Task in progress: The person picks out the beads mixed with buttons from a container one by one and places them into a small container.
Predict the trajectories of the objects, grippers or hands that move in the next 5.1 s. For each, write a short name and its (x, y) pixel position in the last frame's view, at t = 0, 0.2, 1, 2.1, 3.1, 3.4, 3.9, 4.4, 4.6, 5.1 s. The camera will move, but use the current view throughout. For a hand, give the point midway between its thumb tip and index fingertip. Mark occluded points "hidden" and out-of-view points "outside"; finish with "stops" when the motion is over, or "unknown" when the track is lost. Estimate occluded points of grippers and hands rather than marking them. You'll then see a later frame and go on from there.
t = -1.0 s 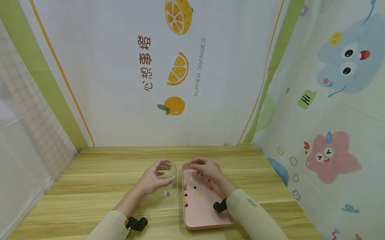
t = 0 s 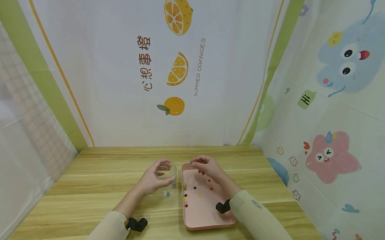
blue-green glass bead: (191, 162) (191, 162) (188, 160) (180, 159) (170, 158) (169, 158) (166, 159) hidden hidden hidden
right hand: (188, 164) (189, 163) (186, 162) (177, 161) (168, 160) (166, 160) (164, 161) (163, 161) (164, 159) (170, 157)

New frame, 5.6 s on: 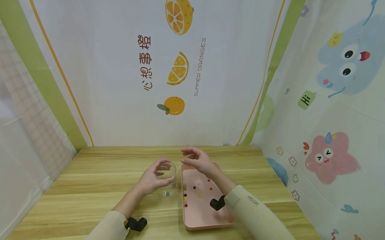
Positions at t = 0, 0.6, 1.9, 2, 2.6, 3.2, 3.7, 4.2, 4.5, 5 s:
right hand: (178, 156) (183, 156) (188, 164) (188, 164) (184, 170) (182, 177) (183, 184) stops

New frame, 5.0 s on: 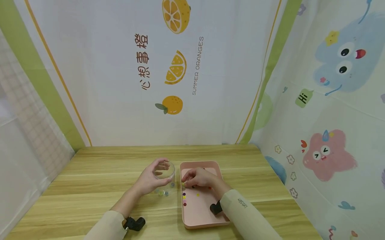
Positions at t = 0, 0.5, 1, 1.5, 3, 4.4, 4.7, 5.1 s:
yellowish glass bead: (183, 185) (183, 184) (183, 183) (185, 180) (190, 162) (180, 151) (177, 152) (172, 154)
right hand: (180, 185) (180, 184) (180, 184) (183, 182) (186, 164) (177, 153) (173, 154) (169, 156)

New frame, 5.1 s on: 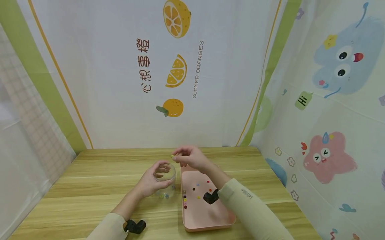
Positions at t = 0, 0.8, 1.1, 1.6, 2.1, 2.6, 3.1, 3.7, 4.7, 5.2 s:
right hand: (170, 158) (164, 161) (167, 157) (175, 157) (184, 159) (187, 164) (186, 173) (183, 184) (183, 192) (182, 193)

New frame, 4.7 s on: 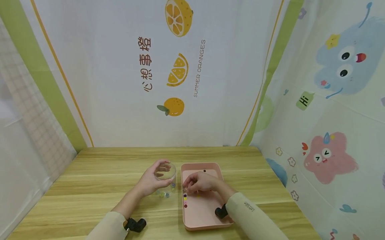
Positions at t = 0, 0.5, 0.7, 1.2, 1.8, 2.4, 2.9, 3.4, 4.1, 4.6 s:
grayish clear glass bead: (185, 191) (185, 191) (185, 190) (185, 190) (185, 190) (187, 185) (190, 177) (192, 171) (192, 160) (189, 156)
right hand: (183, 191) (183, 192) (183, 192) (183, 192) (182, 191) (184, 186) (186, 179) (188, 172) (188, 161) (184, 157)

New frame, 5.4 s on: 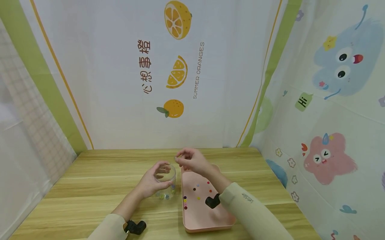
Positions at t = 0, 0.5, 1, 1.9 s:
grayish clear glass bead: (176, 158) (171, 161) (168, 163) hidden
right hand: (172, 160) (167, 162) (165, 164) (171, 160)

